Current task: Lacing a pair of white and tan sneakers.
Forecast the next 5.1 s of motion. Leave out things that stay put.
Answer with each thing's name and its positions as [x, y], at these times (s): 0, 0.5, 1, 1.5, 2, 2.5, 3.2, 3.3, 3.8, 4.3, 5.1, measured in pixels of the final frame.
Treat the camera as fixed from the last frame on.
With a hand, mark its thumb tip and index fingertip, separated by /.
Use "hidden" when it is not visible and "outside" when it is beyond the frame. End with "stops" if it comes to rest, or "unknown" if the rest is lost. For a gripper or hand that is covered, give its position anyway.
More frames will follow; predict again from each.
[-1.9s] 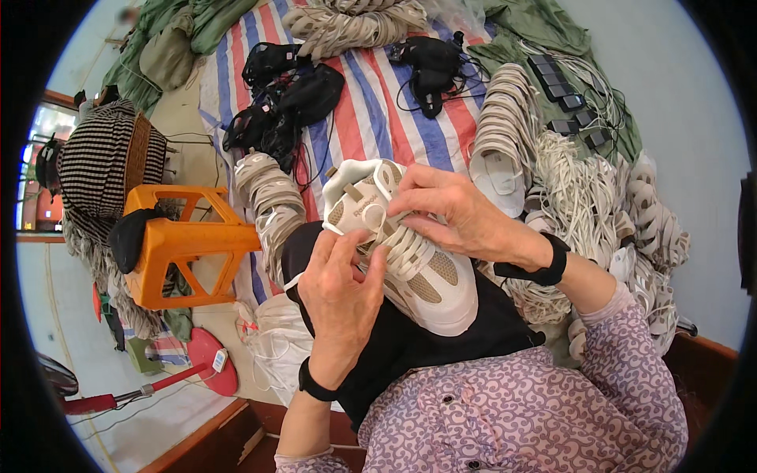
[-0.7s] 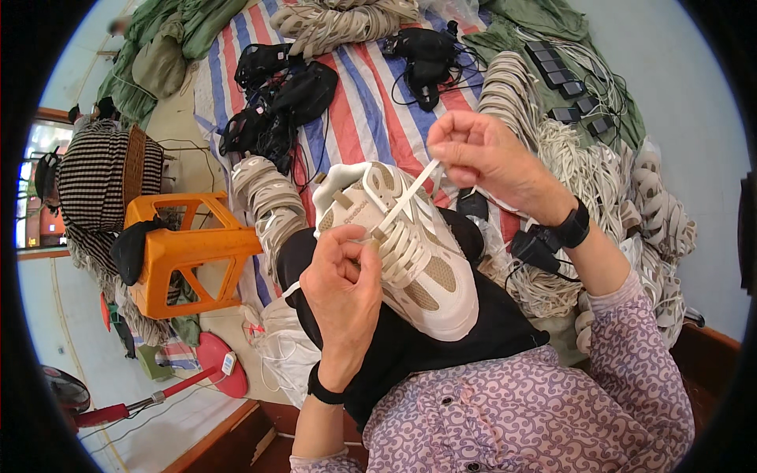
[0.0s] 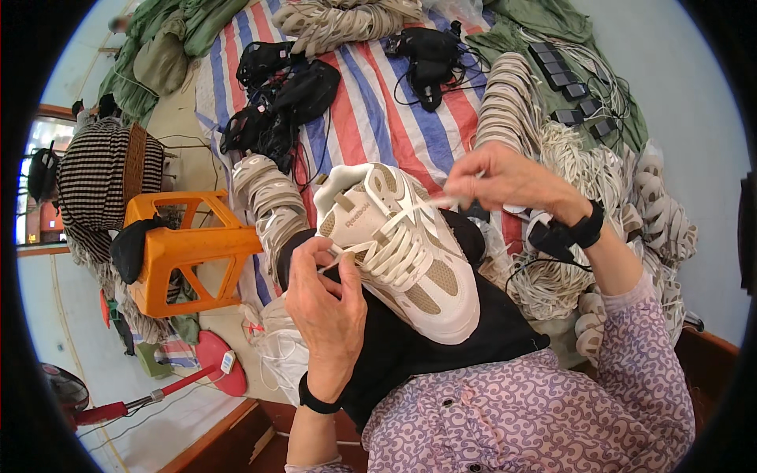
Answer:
white shoelace: [393, 242] [393, 252] [396, 251] [380, 266] [371, 263] [395, 252] [397, 244] [394, 246] [392, 251] [392, 249] [394, 242]
left hand: [346, 260]/[329, 243] [367, 267]/[361, 257] [373, 258]/[372, 265] [364, 283]/[369, 277] [368, 271]/[369, 260] [366, 259]/[365, 261] [353, 252]/[340, 243] [341, 257]/[325, 250] [344, 268]/[356, 289] [338, 268]/[350, 280] [196, 347]/[206, 347]
right hand: [450, 185]/[453, 194] [409, 233]/[402, 221] [417, 232]/[409, 222] [390, 252]/[374, 242] [383, 254]/[384, 242] [410, 232]/[411, 220] [455, 181]/[462, 174] [449, 194]/[454, 187] [414, 237]/[422, 235] [412, 219]/[425, 239] [491, 162]/[495, 169]

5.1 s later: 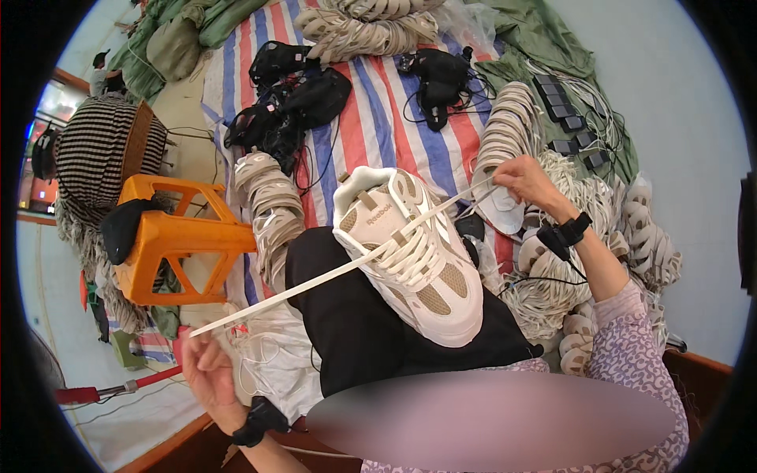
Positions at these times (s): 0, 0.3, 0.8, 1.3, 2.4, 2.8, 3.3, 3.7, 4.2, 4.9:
white and tan sneaker upper: [414, 258] [414, 258] [414, 258] [414, 258] [412, 262] [415, 261] [416, 261] [411, 261] [415, 262] [410, 274]
white shoelace: [405, 246] [397, 249] [408, 232] [411, 227] [408, 255] [408, 253] [409, 252] [404, 253] [400, 257] [402, 264]
left hand: [186, 336]/[197, 338] [157, 382]/[160, 365] [160, 397]/[162, 395] [156, 413]/[158, 410] [366, 268]/[375, 277] [371, 265]/[373, 280] [369, 260]/[367, 278] [365, 270]/[371, 281] [379, 250]/[377, 268] [383, 276]/[381, 272]
right hand: [495, 181]/[498, 188] [548, 155]/[542, 157] [598, 163]/[591, 152] [603, 208]/[602, 212] [442, 240]/[438, 238] [442, 220]/[435, 217] [429, 215]/[423, 213] [419, 212]/[417, 210] [396, 252]/[387, 249] [402, 211]/[410, 216]

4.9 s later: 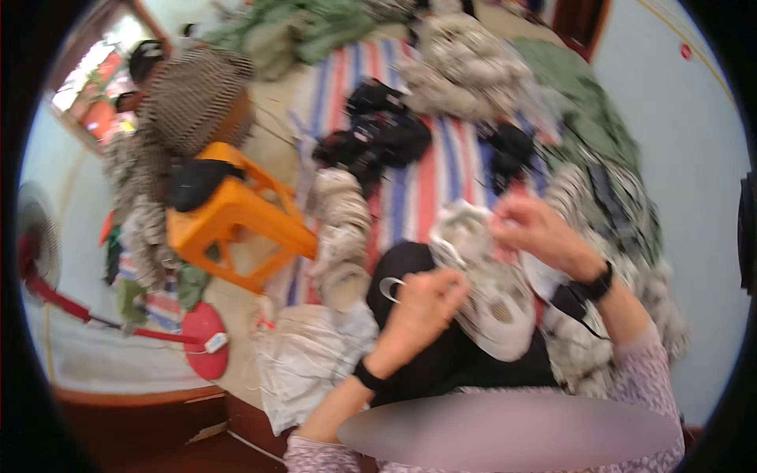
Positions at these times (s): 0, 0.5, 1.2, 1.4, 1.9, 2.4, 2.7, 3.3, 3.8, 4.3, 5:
white shoelace: [483, 274] [486, 261] [494, 258] [491, 265] [489, 269] [489, 270] [493, 263] [475, 268] [474, 262] [478, 261] [485, 255]
left hand: [463, 284]/[459, 282] [441, 290]/[438, 288] [482, 245]/[484, 237] [479, 243]/[480, 232] [480, 248]/[482, 243] [480, 247]/[476, 250] [462, 241]/[463, 241] [219, 282]/[217, 283] [138, 262]/[138, 260] [115, 224]/[121, 214] [89, 225]/[96, 183]
right hand: [497, 230]/[499, 237] [551, 135]/[548, 143] [522, 213]/[519, 210] [503, 248]/[502, 246] [502, 251]/[503, 247] [506, 261]/[511, 257] [510, 251]/[515, 249] [515, 234]/[508, 229] [499, 267]/[487, 253] [491, 250]/[487, 238] [485, 271]/[486, 261]

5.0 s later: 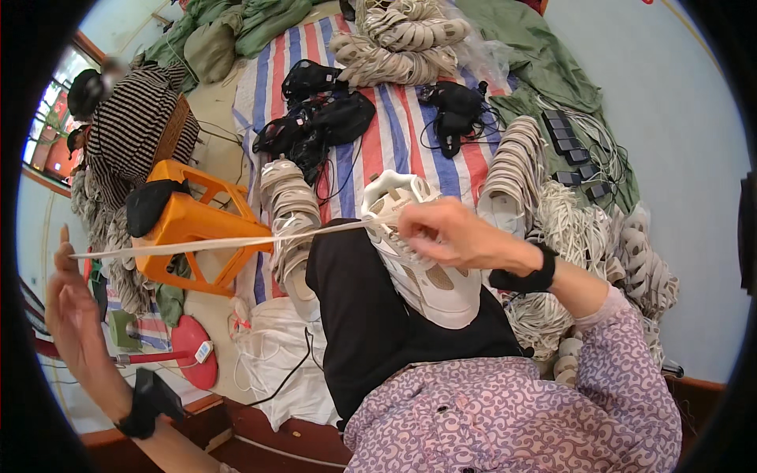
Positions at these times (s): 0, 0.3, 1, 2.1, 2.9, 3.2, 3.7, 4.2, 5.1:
white shoelace: [399, 234] [426, 239] [415, 240] [418, 238] [408, 249] [413, 243] [424, 234] [417, 231] [423, 238]
right hand: [411, 248]/[410, 237] [537, 180]/[537, 175] [590, 208]/[583, 203] [440, 207]/[433, 204] [397, 229]/[392, 229] [412, 204]/[408, 206] [461, 142]/[453, 151] [505, 89]/[496, 91] [436, 206]/[435, 206]

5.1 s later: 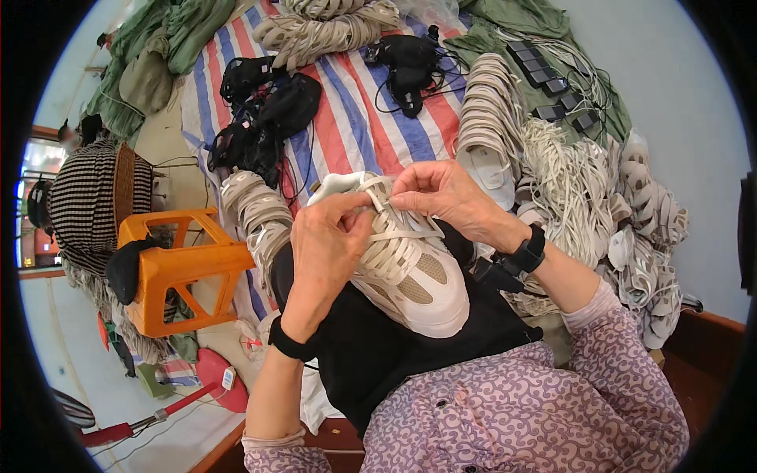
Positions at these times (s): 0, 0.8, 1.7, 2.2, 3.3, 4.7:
white and tan sneaker upper: [402, 258] [393, 260] [391, 252] [387, 258] [379, 278] [389, 258]
white shoelace: [389, 242] [373, 245] [384, 237] [368, 246] [305, 273] [385, 229]
left hand: [364, 214]/[361, 203] [337, 208]/[337, 208] [193, 325]/[195, 328] [125, 318]/[128, 316] [145, 321]/[140, 297] [313, 276]/[325, 261]
right hand: [394, 203]/[395, 201] [378, 220]/[375, 214] [386, 209]/[375, 205] [377, 231]/[369, 229] [333, 237]/[336, 230] [581, 111]/[574, 107]

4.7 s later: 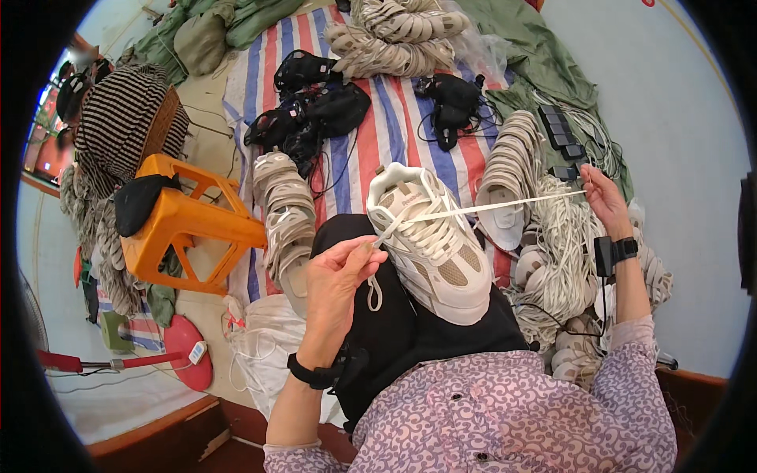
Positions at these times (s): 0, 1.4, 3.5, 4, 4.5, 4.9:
left hand: [363, 243]/[372, 236] [381, 227]/[380, 230] [380, 227]/[376, 222] [400, 216]/[395, 213] [385, 200]/[370, 226] [391, 216]/[390, 232]
right hand: [593, 169]/[588, 165] [454, 192]/[456, 196] [449, 149]/[443, 144] [442, 125]/[435, 131] [445, 118]/[439, 127] [458, 118]/[451, 122]

